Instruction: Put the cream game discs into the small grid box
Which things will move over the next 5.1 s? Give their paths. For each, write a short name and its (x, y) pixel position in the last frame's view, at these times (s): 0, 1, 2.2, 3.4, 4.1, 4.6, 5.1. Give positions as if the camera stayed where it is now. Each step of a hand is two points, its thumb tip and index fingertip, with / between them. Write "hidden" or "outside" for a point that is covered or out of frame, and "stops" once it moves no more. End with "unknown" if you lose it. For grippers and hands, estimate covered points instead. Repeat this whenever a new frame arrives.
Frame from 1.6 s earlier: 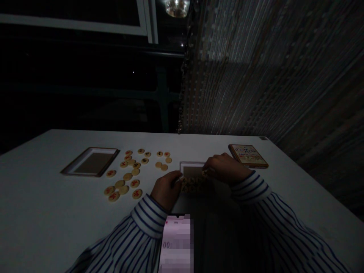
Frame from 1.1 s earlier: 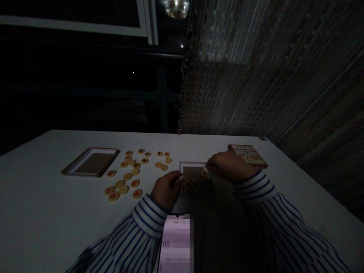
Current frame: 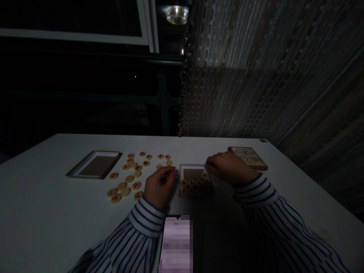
left hand: (175, 173)/(175, 169) (162, 162)/(161, 159) (164, 185)/(167, 184) stops
right hand: (210, 164)/(211, 168) (208, 161)/(210, 164) (205, 169)/(200, 166) (203, 170)/(200, 167) stops

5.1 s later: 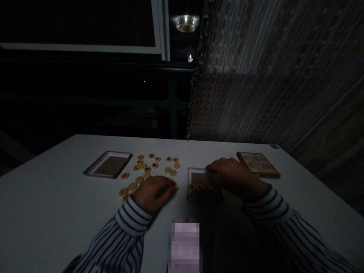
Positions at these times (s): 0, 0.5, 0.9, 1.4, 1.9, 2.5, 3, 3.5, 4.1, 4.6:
left hand: (174, 189)/(175, 186) (170, 183)/(172, 179) (157, 166)/(157, 163) (130, 160)/(131, 156) (138, 165)/(139, 162) (141, 168)/(144, 166) (143, 168)/(145, 166) (143, 169)/(146, 165) (143, 169)/(146, 165) (143, 167)/(145, 162)
right hand: (211, 174)/(207, 171) (212, 171)/(205, 165) (211, 167)/(206, 161) (208, 169)/(202, 163) (183, 156)/(179, 153) (163, 156)/(159, 153) (159, 160)/(154, 159) (158, 161)/(155, 161) (157, 159)/(154, 157) (158, 159)/(154, 156)

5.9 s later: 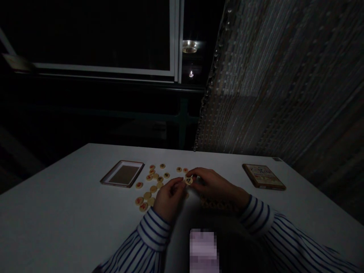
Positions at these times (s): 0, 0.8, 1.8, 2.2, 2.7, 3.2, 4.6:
cream game disc with black character: (189, 180) (204, 184) (208, 185) (209, 185) (210, 183) (217, 180) (216, 189)
left hand: (186, 184)/(186, 179) (206, 183)/(202, 180) (210, 184)/(206, 184) (208, 183)/(208, 182) (201, 182)/(201, 181) (201, 190)/(201, 187) (199, 195)/(202, 191)
right hand: (192, 185)/(186, 177) (206, 189)/(200, 180) (210, 189)/(205, 184) (211, 190)/(205, 183) (214, 186)/(208, 181) (219, 184)/(214, 179) (220, 191)/(218, 190)

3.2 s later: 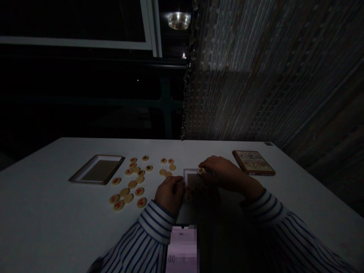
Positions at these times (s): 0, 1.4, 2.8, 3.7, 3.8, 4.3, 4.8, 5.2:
cream game disc with black character: (201, 171) (202, 179) (203, 181) stops
left hand: (184, 182)/(185, 179) (182, 188)/(186, 183) (183, 187)/(187, 183) (184, 188)/(187, 184) (184, 188)/(187, 184) (185, 188)/(188, 184) (178, 181)/(180, 176) (172, 173)/(172, 168)
right hand: (203, 174)/(199, 169) (206, 181)/(205, 179) (207, 182)/(207, 183) (213, 174)/(214, 173) (214, 173)/(214, 173) (214, 173)/(214, 172) (213, 170)/(213, 169) (212, 170)/(212, 169)

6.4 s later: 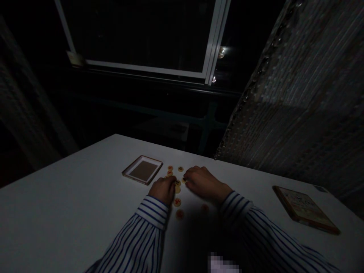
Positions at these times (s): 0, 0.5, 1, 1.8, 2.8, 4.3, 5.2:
cream game disc with black character: (178, 183) (177, 182) (177, 183) (182, 178) (196, 186) (232, 197) (235, 203)
left hand: (174, 183)/(177, 180) (174, 183)/(177, 180) (174, 183)/(176, 179) (178, 177)/(178, 172) (196, 185)/(195, 181) (233, 198)/(230, 193) (236, 201)/(232, 197)
right hand: (188, 183)/(185, 179) (182, 184)/(179, 182) (179, 183)/(179, 182) (183, 181)/(183, 177) (221, 189)/(217, 178) (249, 195)/(242, 194) (241, 202)/(232, 199)

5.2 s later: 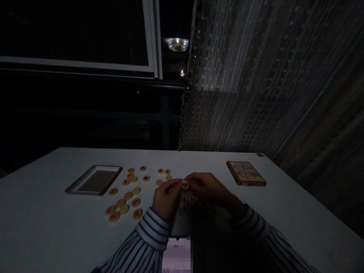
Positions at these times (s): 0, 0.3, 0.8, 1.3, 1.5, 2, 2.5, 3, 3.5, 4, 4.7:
cream game disc with black character: (185, 186) (186, 186) (184, 185) (185, 185) (184, 185) (188, 183) (191, 186) (191, 189) (191, 190) stops
left hand: (184, 184)/(183, 181) (184, 184)/(184, 182) (186, 185)/(184, 183) (183, 185)/(183, 185) (181, 185)/(182, 185) (180, 186)/(181, 184) (178, 190)/(181, 188) stops
right hand: (189, 183)/(183, 183) (189, 183)/(183, 182) (189, 185)/(184, 183) (186, 191)/(182, 184) (185, 191)/(182, 182) (189, 188)/(186, 181) (191, 188)/(189, 184) (192, 191)/(192, 190) (192, 191)/(192, 191) (194, 192)/(194, 193) (194, 192)/(195, 194)

